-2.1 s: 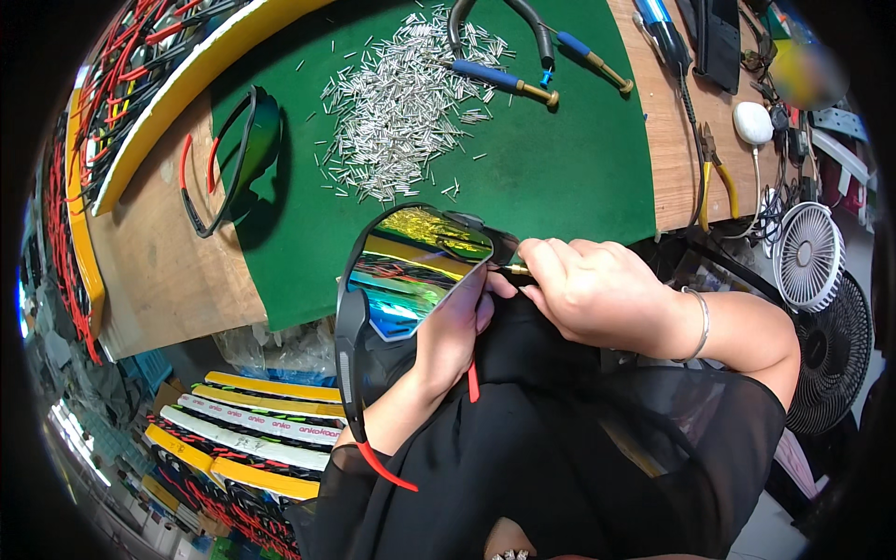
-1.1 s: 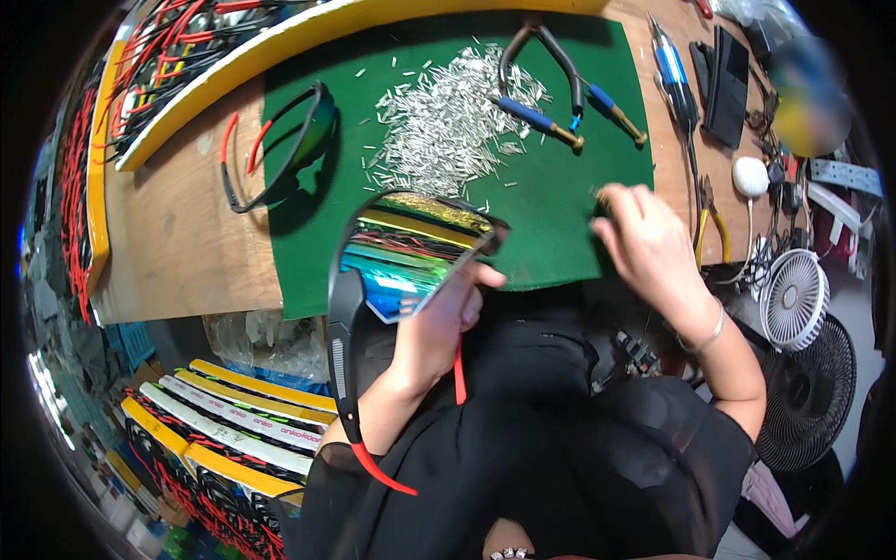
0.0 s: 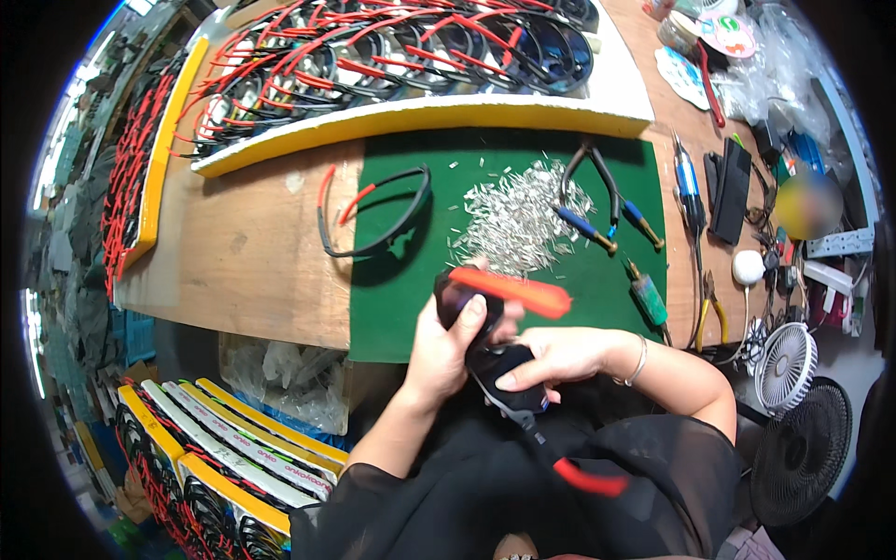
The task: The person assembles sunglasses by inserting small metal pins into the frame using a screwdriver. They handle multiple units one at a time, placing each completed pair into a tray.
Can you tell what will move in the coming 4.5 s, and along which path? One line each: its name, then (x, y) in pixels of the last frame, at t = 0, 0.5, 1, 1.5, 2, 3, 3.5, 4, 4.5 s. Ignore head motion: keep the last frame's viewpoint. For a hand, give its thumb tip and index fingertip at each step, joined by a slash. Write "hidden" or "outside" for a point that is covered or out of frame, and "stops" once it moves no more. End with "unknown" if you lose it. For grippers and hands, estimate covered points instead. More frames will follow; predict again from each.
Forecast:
black sunglasses with red temple tips: (490, 350) (490, 377) (272, 328) (302, 283) stops
black sunglasses with red temple tips: (395, 224) (395, 224) (398, 223) (499, 268) (497, 325) (472, 280) (471, 287) (497, 307) (483, 324)
blue and brass screwdriver: (643, 224) (643, 224) (643, 224) (643, 224) (643, 224) (643, 224) (643, 224) (638, 212) (611, 372)
left hand: (484, 302)/(477, 268) (488, 326)/(494, 304) (245, 311)/(255, 305) (277, 282)/(238, 277) (490, 317)/(473, 258) (527, 329)/(553, 340) (535, 336)/(552, 354) (550, 357)/(563, 370) (543, 359)/(556, 374)
right hand: (505, 376)/(519, 388) (488, 280)/(482, 267) (455, 214)/(459, 206) (567, 304)/(555, 276) (561, 355)/(556, 324) (545, 386)/(541, 381) (591, 335)/(596, 317) (641, 216)/(650, 206) (611, 377)/(609, 359)

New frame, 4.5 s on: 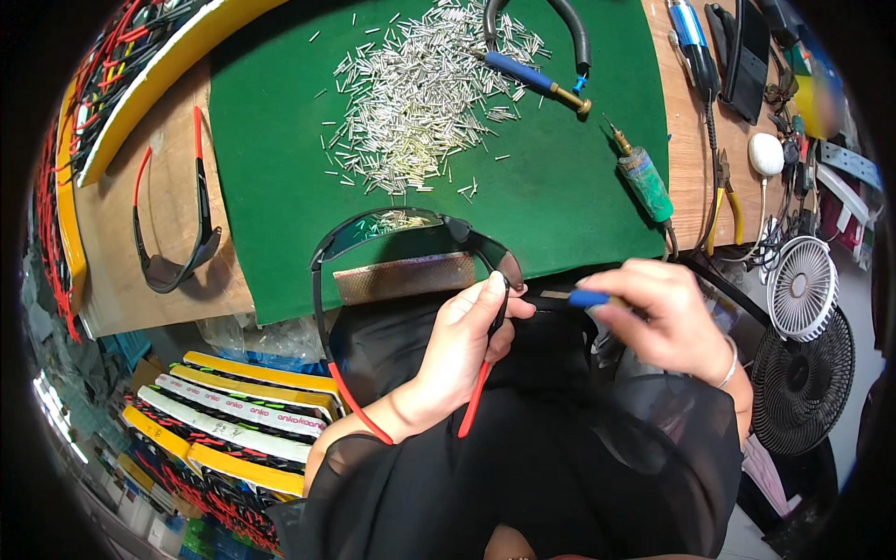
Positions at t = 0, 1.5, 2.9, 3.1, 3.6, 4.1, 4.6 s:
black sunglasses with red temple tips: (409, 235) (409, 234) (407, 263) (408, 257) (411, 257) stops
blue and brass screwdriver: (595, 300) (538, 284) (526, 279) (531, 276) stops
left hand: (495, 277)/(518, 292) (483, 262)/(513, 295) (477, 258)/(505, 296) (476, 257)/(504, 295) unknown
right hand: (595, 307)/(591, 280) (541, 300)/(568, 292) (535, 296)/(559, 281) (536, 294)/(564, 274) (536, 288)/(561, 278) (540, 293)/(566, 276) (543, 292)/(564, 269)

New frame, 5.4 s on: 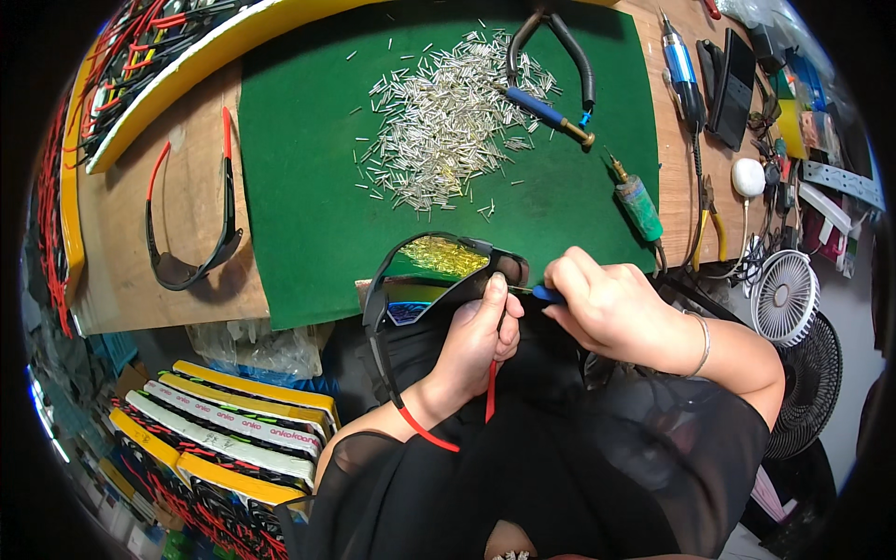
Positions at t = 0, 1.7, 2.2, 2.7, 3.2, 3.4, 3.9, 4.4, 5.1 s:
black sunglasses with red temple tips: hidden hidden (391, 240) (371, 222) (349, 296) (394, 322) (411, 320) (425, 317) (451, 332)
blue and brass screwdriver: (549, 294) (546, 292) (585, 215) (533, 143) stops
yellow-handled pliers: (710, 218) (710, 218) (710, 218) (722, 229) (734, 240) (586, 322) (541, 314) (541, 314) (555, 336)
right hand: (544, 308)/(572, 291) (555, 306)/(567, 285) (590, 231)/(596, 209) (676, 188)/(694, 179) (717, 253)/(720, 247) (578, 339)/(585, 285) (533, 330)/(531, 289) (527, 326)/(526, 287) (531, 353)/(525, 321)

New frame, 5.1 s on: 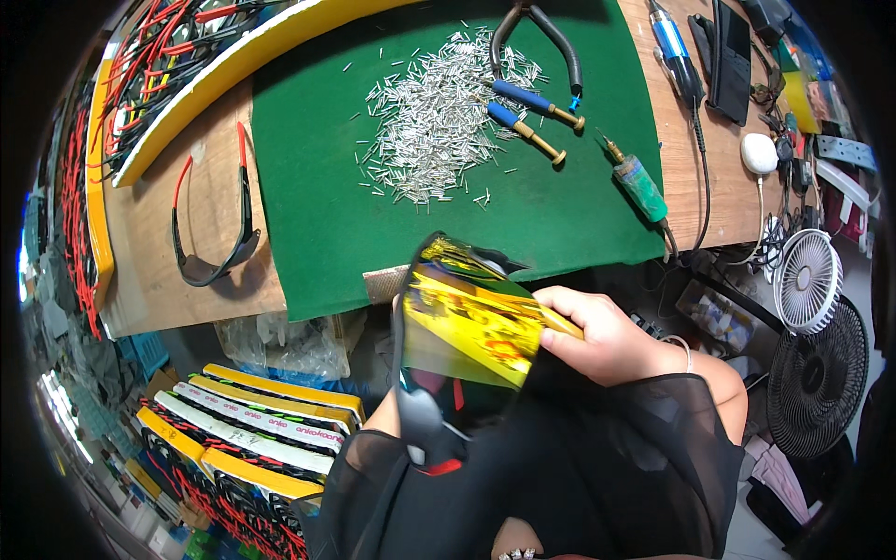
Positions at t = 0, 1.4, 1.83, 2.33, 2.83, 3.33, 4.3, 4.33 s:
black sunglasses with red temple tips: (462, 322) (540, 251) (542, 210) (531, 225) (433, 291) (363, 252) (420, 286) (410, 284)
green electric screwdriver: (640, 186) (640, 186) (640, 186) (640, 186) (634, 182) (629, 209) (569, 210) (568, 211)
yellow-handled pliers: (557, 321) (723, 188) stops
left hand: (426, 268)/(440, 278) (513, 282)/(529, 271) (510, 285)/(527, 272) (508, 287)/(523, 276) (471, 271)/(495, 283) (445, 253)/(466, 268) (474, 271)/(491, 290) (471, 269)/(488, 289)
right hand: (536, 339)/(530, 307) (548, 245)/(530, 216) (541, 224)/(525, 209) (538, 238)/(526, 223) (624, 205)/(635, 161) (611, 220)/(611, 185) (559, 235)/(535, 195) (557, 236)/(533, 195)

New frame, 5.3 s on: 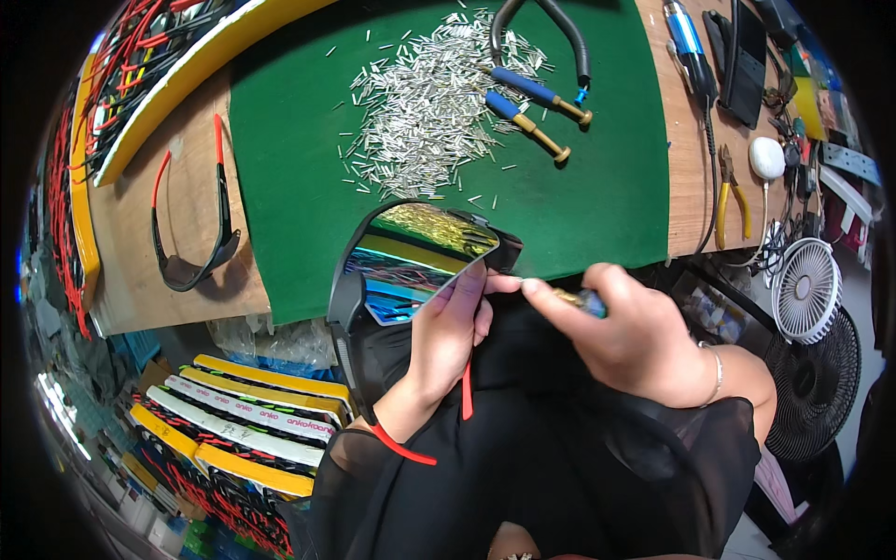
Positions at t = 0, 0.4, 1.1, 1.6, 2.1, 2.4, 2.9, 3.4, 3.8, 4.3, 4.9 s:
black sunglasses with red temple tips: (413, 259) (431, 257) (425, 244) (429, 250) (426, 247) (411, 226) (501, 269) (487, 256) (522, 241) (500, 332) (217, 328)
green electric screwdriver: (591, 302) (556, 295) (535, 285) (525, 288) (515, 282) (521, 279) (667, 192) stops
left hand: (472, 257)/(492, 280) (479, 255)/(499, 283) (474, 257)/(499, 270) (475, 259)/(498, 266) (469, 257)/(491, 269) (465, 248)/(488, 266) (490, 273)/(509, 298) (510, 295)/(518, 253) (494, 286)/(479, 224) (495, 246)/(501, 221) (183, 323)/(194, 301)
right hand: (584, 310)/(538, 281) (556, 301)/(520, 272) (532, 288)/(553, 285) (528, 290)/(541, 284) (533, 288)/(532, 278) (540, 282)/(540, 270) (585, 274)/(601, 190) (524, 251)/(501, 216) (514, 276)/(520, 280) (532, 292)/(521, 233) (518, 239)/(510, 215)

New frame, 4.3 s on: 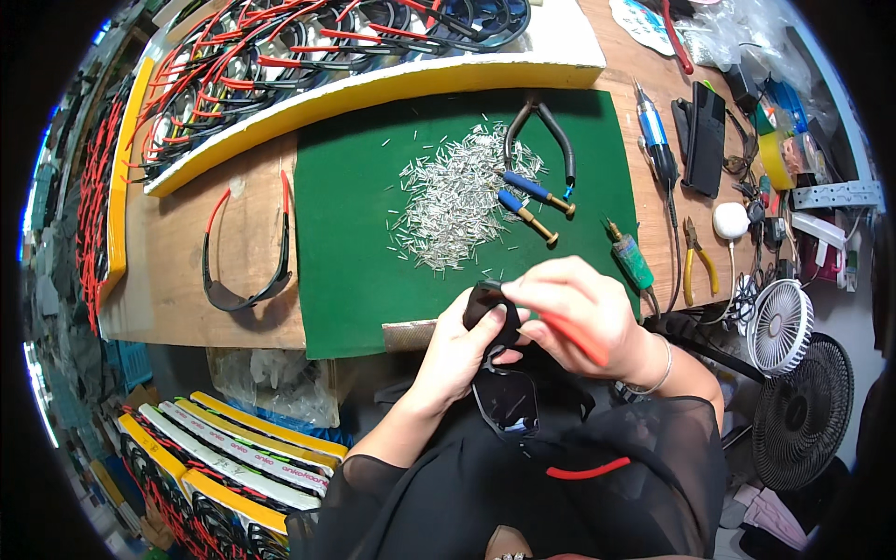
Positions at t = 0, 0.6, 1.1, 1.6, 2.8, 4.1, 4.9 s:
black sunglasses with red temple tips: (246, 294) (246, 294) (246, 294) (222, 300) (536, 20) (543, 10) (543, 10)
black sunglasses with red temple tips: (501, 364) (254, 352) (264, 307) (230, 310) (523, 31) (531, 15) (531, 15)
nested bunch of black and red sunglasses: (493, 18) (493, 18) (493, 18) (493, 18) (493, 18) outside (319, 204)
left hand: (498, 304)/(503, 288) (224, 338)/(234, 324) (198, 286)/(208, 278) (186, 346)/(193, 327) (409, 138)/(404, 119) (368, 171)/(371, 155) (278, 264)/(283, 261)
right hand: (525, 325)/(517, 281) (515, 302)/(509, 284) (361, 320)/(342, 292) (290, 297)/(290, 292) (518, 10)/outside (382, 97)/(382, 84) (341, 157)/(356, 128)

